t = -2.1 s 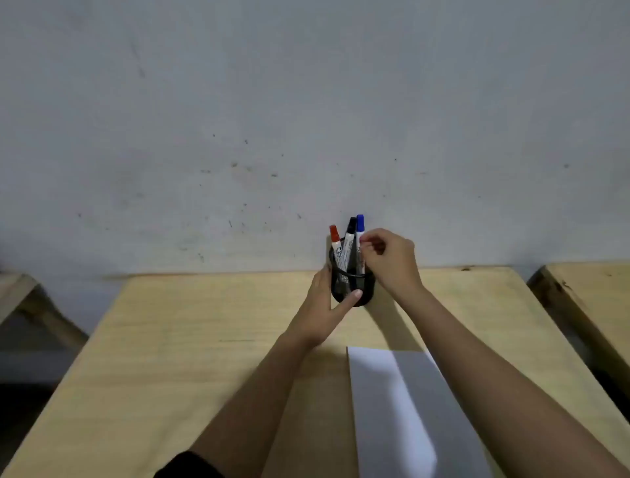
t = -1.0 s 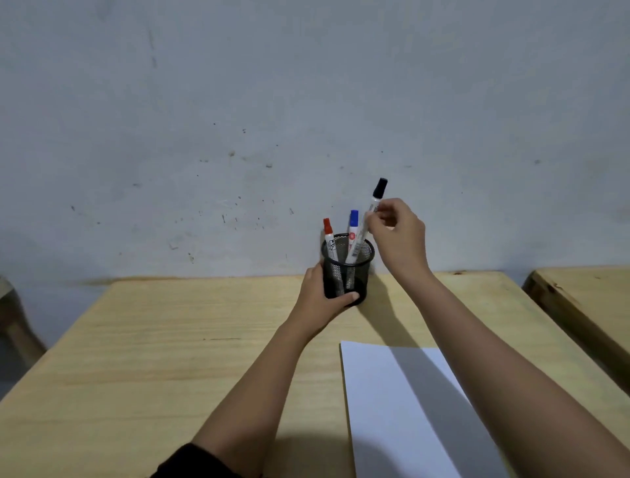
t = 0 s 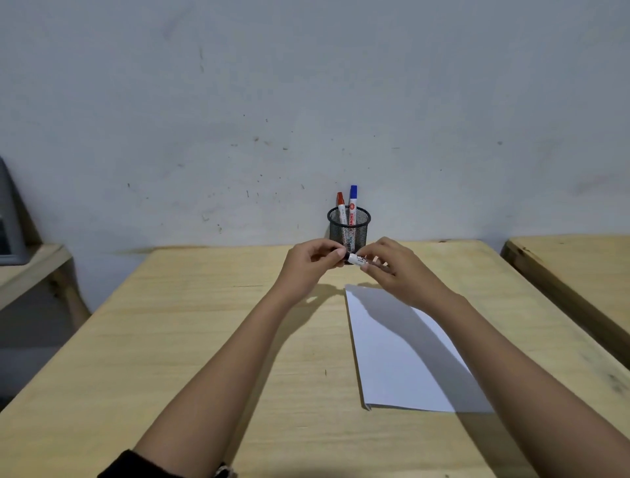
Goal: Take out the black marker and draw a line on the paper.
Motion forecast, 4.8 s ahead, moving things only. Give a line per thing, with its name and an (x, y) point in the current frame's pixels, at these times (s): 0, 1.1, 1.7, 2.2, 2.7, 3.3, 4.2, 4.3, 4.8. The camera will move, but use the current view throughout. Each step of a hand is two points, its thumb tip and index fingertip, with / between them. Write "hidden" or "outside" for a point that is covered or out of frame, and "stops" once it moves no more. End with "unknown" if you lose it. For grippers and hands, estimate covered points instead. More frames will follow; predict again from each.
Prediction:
black marker: (368, 263) (383, 240) (402, 250) (410, 250) (384, 259) (373, 265) (382, 262) (383, 262) (413, 245)
black marker cap: (345, 256) (311, 261) (294, 282) (294, 285) (294, 285) (294, 285) (294, 285) (294, 285) (307, 272)
left hand: (340, 253)/(344, 252) (308, 250)/(314, 266) (299, 287)/(296, 287) (361, 299)/(359, 292) (356, 328)/(354, 310) (357, 329)/(353, 303) (358, 328)/(353, 303) (357, 328)/(354, 307) (333, 282)/(326, 262)
right hand: (361, 264)/(355, 258) (374, 242)/(376, 234) (399, 238)/(398, 247) (387, 249)/(390, 249) (354, 265)/(361, 263) (348, 275)/(358, 275) (355, 263)/(359, 263) (358, 262)/(360, 261) (381, 247)/(385, 242)

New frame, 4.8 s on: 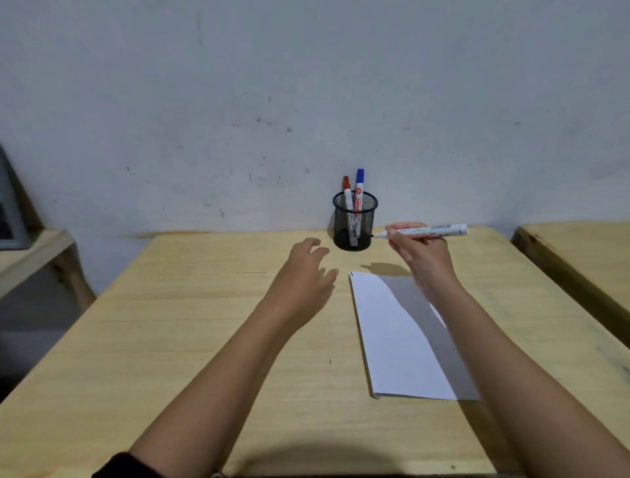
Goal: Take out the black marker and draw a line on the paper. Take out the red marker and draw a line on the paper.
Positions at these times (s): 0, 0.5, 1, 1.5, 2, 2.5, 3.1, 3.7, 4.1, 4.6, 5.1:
black marker: (420, 232) (425, 238) (411, 239) (398, 241) (372, 238) (364, 237) (394, 161) (370, 186) (361, 189) (347, 213) (347, 213)
red marker: (349, 208) (349, 208) (349, 208) (349, 208) (349, 208) (349, 208) (349, 208) (349, 208) (349, 208) (345, 204) (356, 183)
black marker cap: (311, 260) (325, 246) (351, 245) (349, 252) (327, 239) (340, 215) (414, 136) (373, 169) (363, 168) (332, 196) (332, 196)
red marker cap: (346, 182) (346, 182) (346, 182) (346, 182) (346, 182) (346, 182) (346, 182) (346, 182) (346, 182) (341, 184) (361, 160)
left hand: (337, 270)/(330, 249) (319, 248)/(321, 247) (345, 243)/(351, 241) (345, 254)/(350, 250) (322, 236)/(327, 232) (337, 211)/(340, 205) (361, 234)/(348, 219) (368, 232)/(349, 209) stops
right hand: (387, 234)/(392, 229) (390, 236)/(392, 231) (377, 241)/(376, 234) (360, 251)/(362, 241) (385, 240)/(382, 230) (369, 261)/(365, 246) (384, 176)/(388, 174) (367, 190)/(373, 197) (366, 193)/(367, 190) (343, 205)/(349, 203) (354, 181)/(355, 179)

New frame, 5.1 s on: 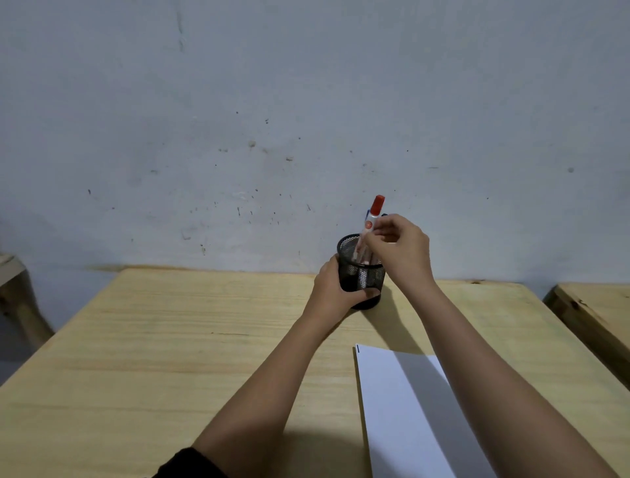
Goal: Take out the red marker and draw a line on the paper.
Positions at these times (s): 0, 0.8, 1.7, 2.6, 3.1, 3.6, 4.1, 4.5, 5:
red marker: (367, 230) (399, 326) (397, 314) (438, 316) (446, 318) (397, 318) (396, 321) (393, 319) (404, 320)
red marker cap: (377, 205) (376, 309) (340, 321) (280, 340) (279, 347) stops
left hand: (380, 291)/(356, 261) (373, 298)/(382, 304) (334, 310)/(343, 311) (282, 341)/(281, 343) (365, 371)/(362, 343) (370, 412)/(362, 372) (371, 420)/(362, 373) stops
right hand: (366, 229)/(368, 227) (395, 325)/(385, 316) (408, 315)/(412, 313) (452, 307)/(457, 314) (415, 318)/(435, 317) (356, 323)/(370, 321) (366, 332)/(376, 328) (364, 333)/(373, 330) (368, 326)/(380, 328)

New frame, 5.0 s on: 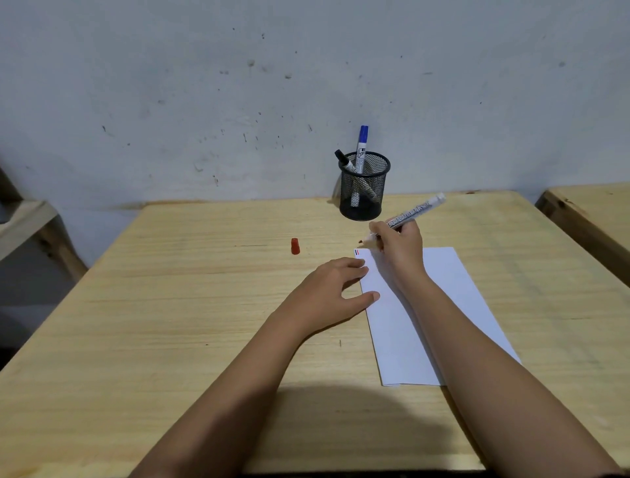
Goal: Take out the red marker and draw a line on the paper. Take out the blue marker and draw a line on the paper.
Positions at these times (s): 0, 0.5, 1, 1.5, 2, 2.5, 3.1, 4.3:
red marker: (403, 219) (423, 219) (421, 215) (407, 212) (401, 213) (363, 207) (386, 170) (373, 166)
red marker cap: (295, 245) (295, 245) (333, 226) (356, 215) (353, 217) (321, 201) (402, 123) (372, 134)
left hand: (378, 290)/(369, 263) (353, 252)/(348, 232) (331, 223)/(332, 220) (354, 213)/(353, 208) (353, 216)/(353, 211) (320, 198)/(316, 193) (357, 154)/(355, 163) (379, 195)/(357, 177)
right hand: (371, 225)/(382, 226) (395, 209)/(397, 209) (393, 205)/(394, 204) (379, 207)/(379, 208) (368, 209)/(369, 211) (374, 207)/(375, 203) (375, 181)/(383, 168) (380, 147)/(390, 137)

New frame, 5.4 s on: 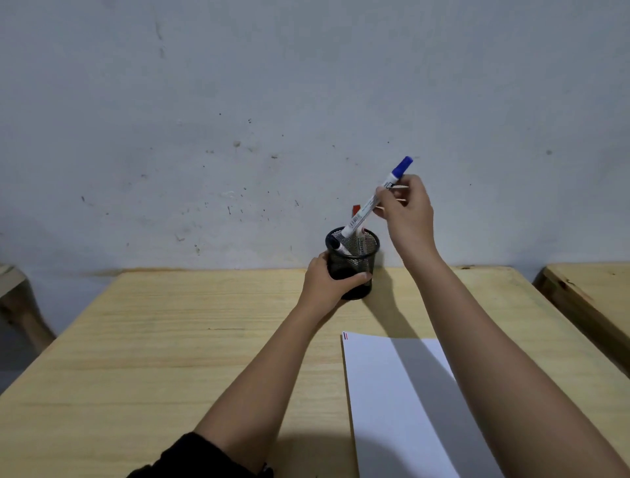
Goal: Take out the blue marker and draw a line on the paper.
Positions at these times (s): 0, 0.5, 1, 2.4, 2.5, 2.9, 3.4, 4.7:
blue marker: (377, 197) (402, 265) (372, 305) (397, 299) (406, 301) (409, 300) (382, 309) (387, 306)
blue marker cap: (403, 167) (392, 226) (339, 290) (279, 338) stops
left hand: (373, 275)/(350, 258) (338, 265)/(336, 258) (340, 283)/(346, 284) (289, 336)/(284, 334) (294, 337)/(286, 330) (355, 376)/(356, 359) (352, 393)/(348, 367) (354, 392)/(348, 360)
right hand: (379, 188)/(383, 184) (397, 247)/(388, 232) (369, 303)/(351, 293) (417, 281)/(410, 292) (423, 280)/(417, 293) (377, 302)/(392, 299) (352, 316)/(359, 315) (356, 314)/(364, 311)

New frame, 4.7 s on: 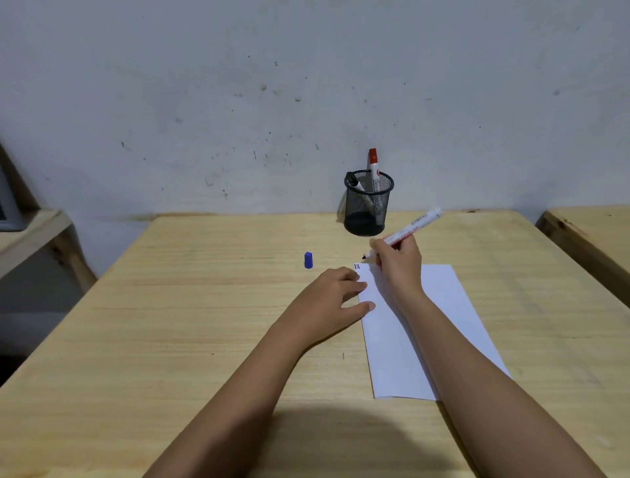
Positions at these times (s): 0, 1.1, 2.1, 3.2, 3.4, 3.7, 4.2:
blue marker: (402, 234) (424, 220) (380, 210) (390, 171) (386, 174) (382, 183) (386, 184)
blue marker cap: (308, 260) (359, 225) (348, 196) (401, 147) (394, 152) (386, 162) (394, 161)
left hand: (373, 299)/(367, 279) (355, 220)/(358, 220) (352, 196)/(347, 186) (380, 219)/(361, 191) (380, 217)/(362, 190) (380, 218)/(361, 191) (377, 218)/(363, 197)
right hand: (374, 241)/(381, 239) (392, 218)/(393, 216) (405, 226)/(410, 218) (381, 167)/(391, 165) (382, 164)/(384, 169) (377, 181)/(381, 177) (390, 172)/(398, 164)

